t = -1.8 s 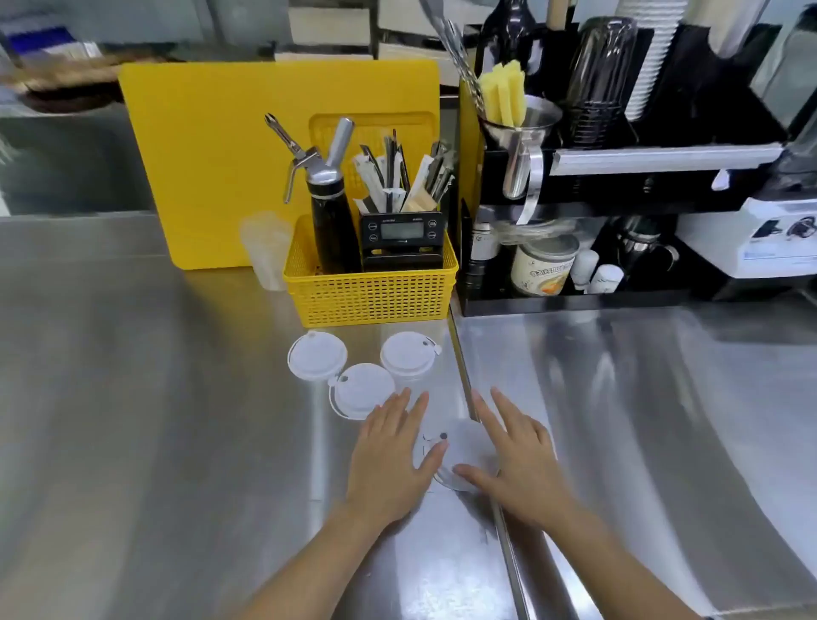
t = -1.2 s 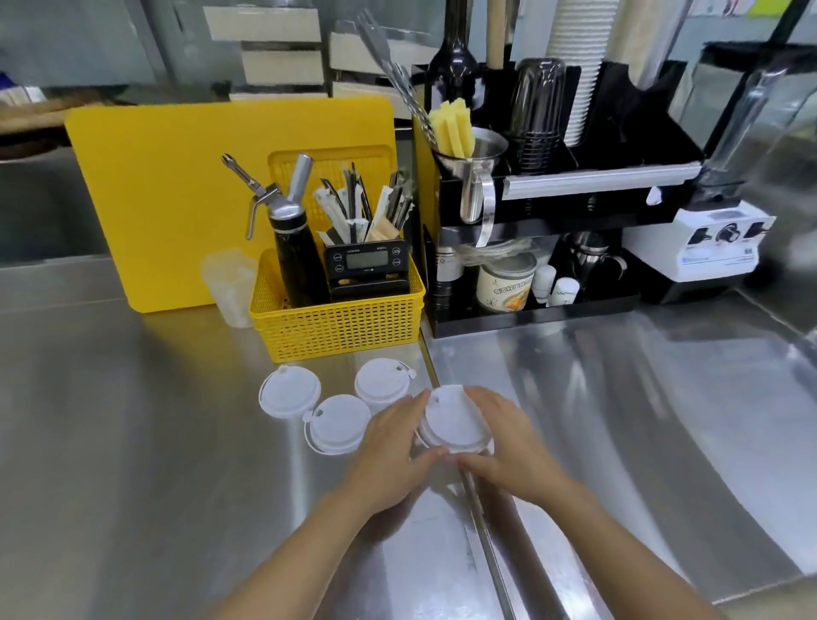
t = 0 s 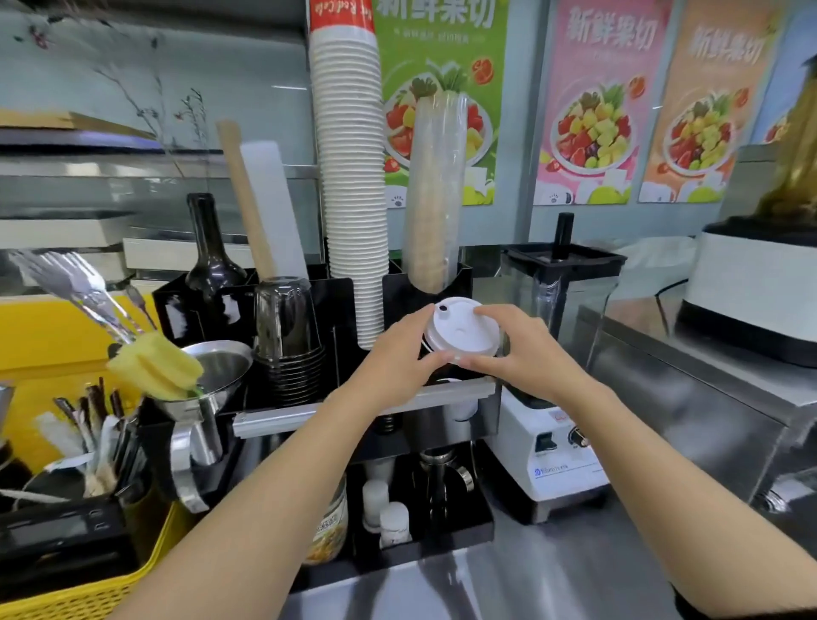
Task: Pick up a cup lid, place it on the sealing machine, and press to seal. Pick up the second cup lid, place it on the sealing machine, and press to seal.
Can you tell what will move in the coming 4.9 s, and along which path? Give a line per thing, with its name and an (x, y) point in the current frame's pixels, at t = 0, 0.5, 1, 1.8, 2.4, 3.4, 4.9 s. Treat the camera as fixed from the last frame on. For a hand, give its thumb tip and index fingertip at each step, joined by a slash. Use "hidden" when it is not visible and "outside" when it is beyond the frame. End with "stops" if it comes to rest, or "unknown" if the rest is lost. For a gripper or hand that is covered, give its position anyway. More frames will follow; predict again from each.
white plastic cup lid: (463, 330) (458, 346) (443, 377) hidden hidden hidden hidden
white plastic cup lid: outside outside outside outside outside outside (458, 351)
left hand: (457, 350)/(452, 303) (449, 365)/(436, 327) (446, 359)/(434, 327) (158, 467)/(147, 385) outside outside (446, 360)/(440, 330)
right hand: (455, 355)/(471, 305) (454, 363)/(462, 328) (448, 366)/(460, 327) (178, 501)/(215, 366) outside outside (457, 363)/(465, 340)

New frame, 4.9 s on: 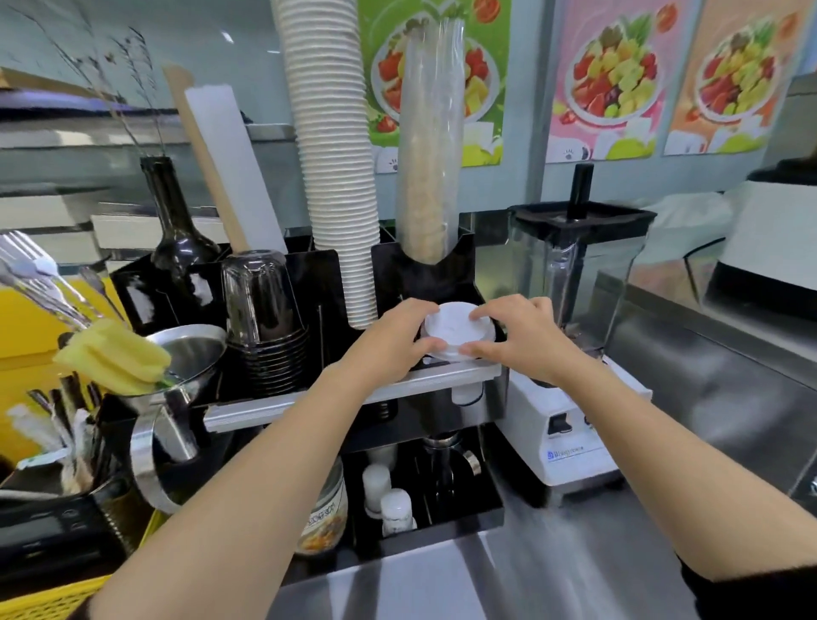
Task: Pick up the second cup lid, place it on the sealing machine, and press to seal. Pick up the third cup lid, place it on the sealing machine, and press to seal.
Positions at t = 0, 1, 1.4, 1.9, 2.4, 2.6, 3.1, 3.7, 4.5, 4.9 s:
white plastic cup lid: (458, 329) (415, 387) hidden hidden hidden hidden hidden hidden hidden hidden
white plastic cup lid: outside outside outside outside outside outside outside (435, 313) (455, 327) (453, 354)
left hand: (445, 339)/(439, 306) (214, 442)/(209, 358) outside outside outside outside outside (425, 341)/(416, 295) (451, 349)/(445, 316) (443, 339)/(436, 300)
right hand: (457, 343)/(467, 316) (247, 463)/(274, 338) outside outside outside outside outside/(12, 463) (431, 345)/(444, 284) (454, 354)/(460, 306) (460, 347)/(465, 297)

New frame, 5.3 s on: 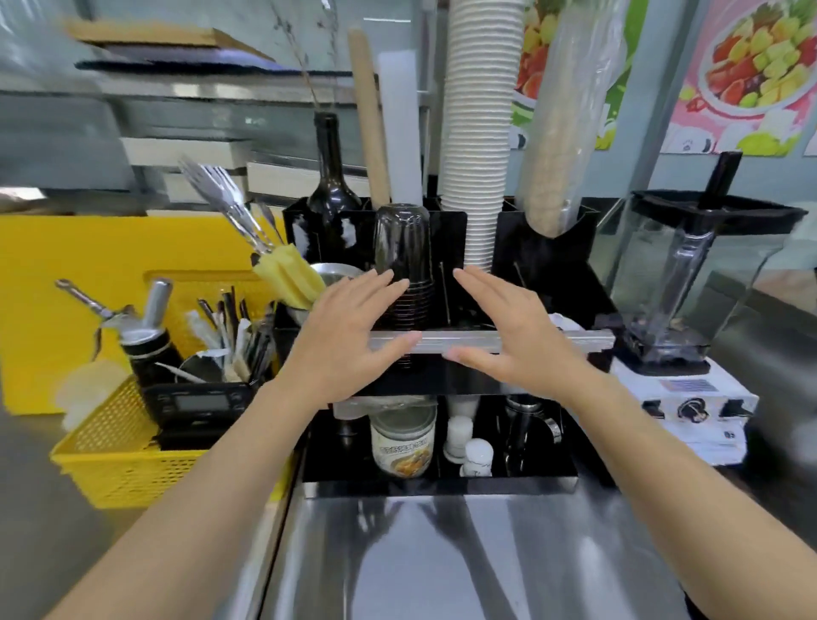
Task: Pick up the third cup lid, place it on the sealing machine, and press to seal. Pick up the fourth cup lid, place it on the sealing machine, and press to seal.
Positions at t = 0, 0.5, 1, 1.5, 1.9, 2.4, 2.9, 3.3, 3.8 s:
white plastic cup lid: (168, 567) (168, 567) (172, 563) (165, 521) (313, 371) (564, 290) (573, 297) (566, 313) (563, 320)
left hand: (417, 331)/(408, 278) (119, 523)/(123, 460) (173, 600)/(176, 526) (165, 561)/(180, 483) (316, 416)/(308, 325) (576, 321)/(557, 279) (574, 321)/(551, 293) (563, 320)/(542, 285) (563, 315)/(548, 272)
right hand: (444, 348)/(454, 269) (199, 467)/(260, 395) (161, 612)/(218, 505) (155, 566)/(190, 480) (315, 420)/(345, 328) (564, 327)/(570, 273) (570, 320)/(574, 286) (574, 319)/(574, 284) (576, 313)/(570, 290)

